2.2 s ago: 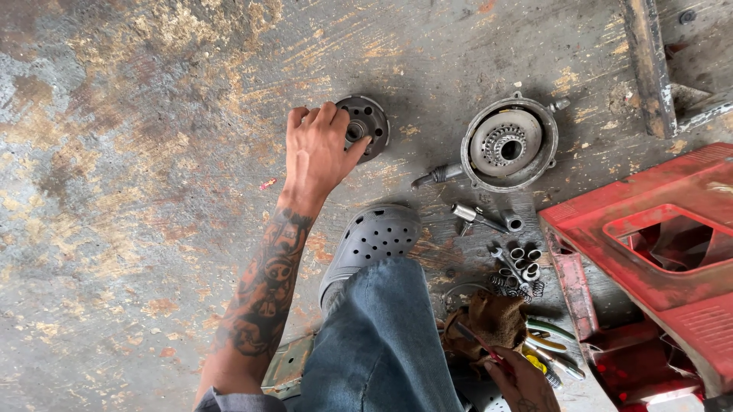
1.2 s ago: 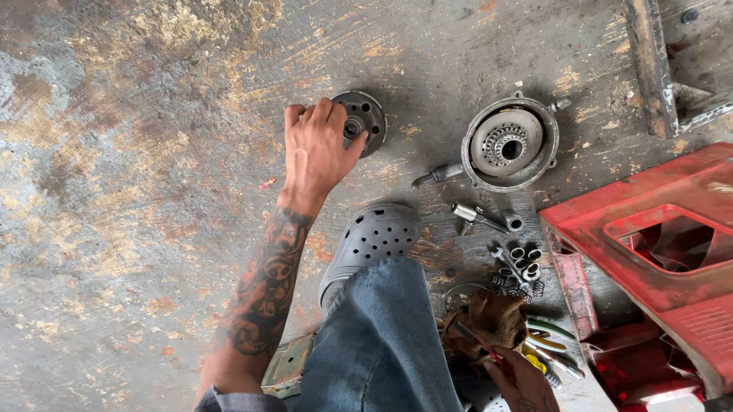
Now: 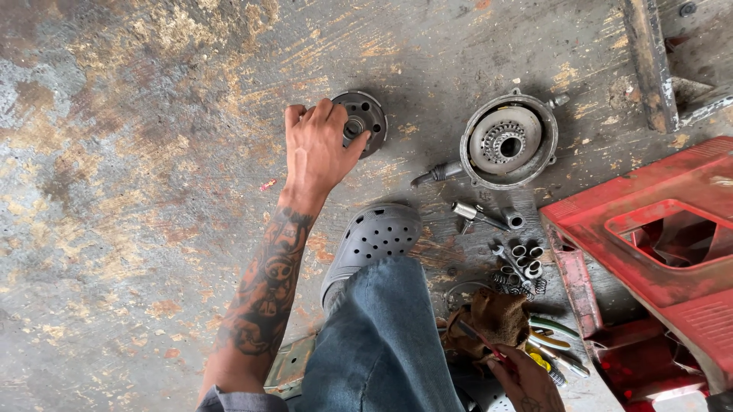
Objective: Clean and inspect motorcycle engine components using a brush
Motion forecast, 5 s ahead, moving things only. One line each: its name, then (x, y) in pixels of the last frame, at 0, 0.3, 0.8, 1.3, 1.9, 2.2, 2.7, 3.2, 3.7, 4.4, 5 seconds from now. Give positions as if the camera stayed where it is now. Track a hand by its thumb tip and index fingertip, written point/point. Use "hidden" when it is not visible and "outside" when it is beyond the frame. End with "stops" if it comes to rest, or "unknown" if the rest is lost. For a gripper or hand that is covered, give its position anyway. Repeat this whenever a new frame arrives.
perforated metal clutch drum with hub: (355, 125) (356, 129) (358, 130) (356, 126) (354, 125) (359, 138) (357, 139) (360, 142) (379, 105) (388, 86) (389, 86)
left hand: (362, 131)/(342, 123) (365, 133)/(341, 124) (367, 138)/(348, 123) (363, 136)/(354, 130) (371, 146)/(353, 149) (359, 157)/(358, 143) (366, 169)/(347, 156) (354, 150)/(352, 148) (358, 131)/(354, 122) (386, 100)/(381, 95) (391, 96)/(384, 92)

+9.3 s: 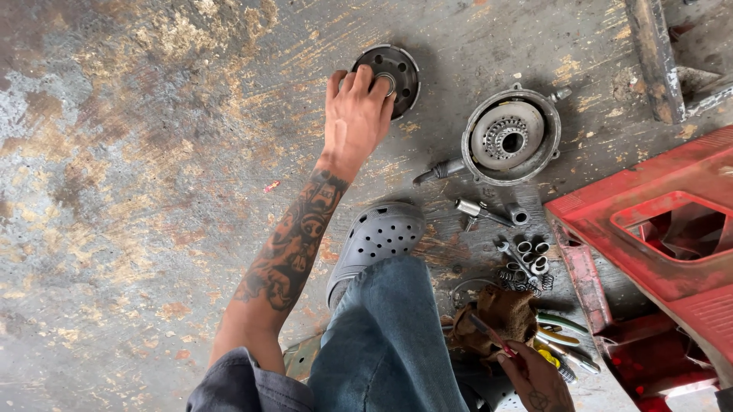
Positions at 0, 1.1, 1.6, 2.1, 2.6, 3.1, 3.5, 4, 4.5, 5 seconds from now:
perforated metal clutch drum with hub: (385, 82) (382, 87) (394, 106) (387, 115) (386, 110) (405, 105) (407, 87) (401, 92) (381, 103) (371, 111)
left hand: (387, 94)/(382, 84) (400, 120)/(375, 95) (385, 110)/(391, 112) (375, 100)/(387, 113) (354, 102)/(385, 111) (349, 104)/(401, 108) (364, 100)/(404, 105) (384, 104)/(401, 140) (389, 118)/(383, 130) (367, 120)/(366, 115)

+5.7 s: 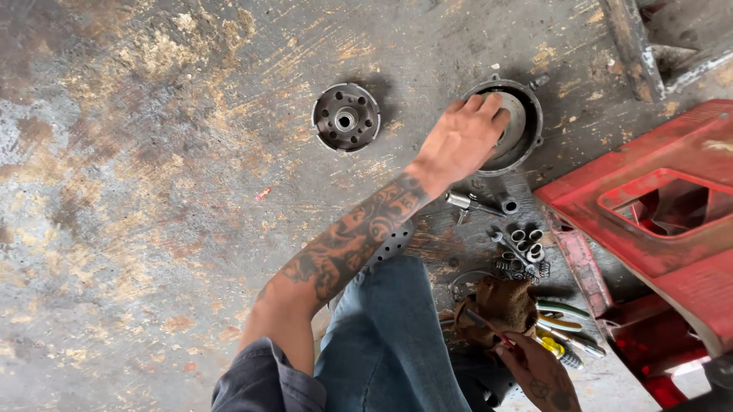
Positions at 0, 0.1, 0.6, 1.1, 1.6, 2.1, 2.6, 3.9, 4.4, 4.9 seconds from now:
steel clutch disc with gear: (495, 125) (496, 123) (674, 282) hidden hidden hidden hidden hidden hidden hidden
red-handled brush: (498, 333) (499, 330) (514, 373) outside outside outside outside outside outside outside
left hand: (485, 132)/(494, 114) (487, 141)/(501, 107) (507, 214)/(589, 96) unknown
right hand: (502, 354)/(502, 340) (504, 350)/(504, 336) (512, 396)/(518, 363) outside unknown

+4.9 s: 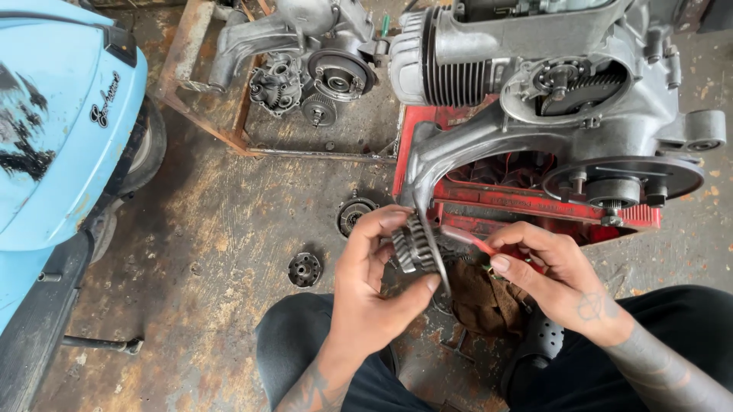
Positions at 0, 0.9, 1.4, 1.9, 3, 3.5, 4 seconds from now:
steel clutch disc with gear: (423, 248) (461, 263) (449, 276) (456, 290) (457, 304) (455, 301) (454, 296)
red-handled brush: (487, 248) (496, 248) (481, 266) (481, 291) (477, 294) (478, 291) (474, 281)
left hand: (433, 285)/(404, 219) (439, 298)/(433, 247) (435, 295)/(421, 252) (431, 309)/(427, 264) (451, 329)/(427, 291) (446, 326)/(426, 285) (447, 325)/(426, 284)
right hand: (498, 264)/(489, 257) (500, 268)/(479, 254) (485, 274)/(471, 281) (487, 270)/(475, 294) (484, 279)/(482, 315) (482, 295)/(471, 302) (460, 338)/(436, 296)

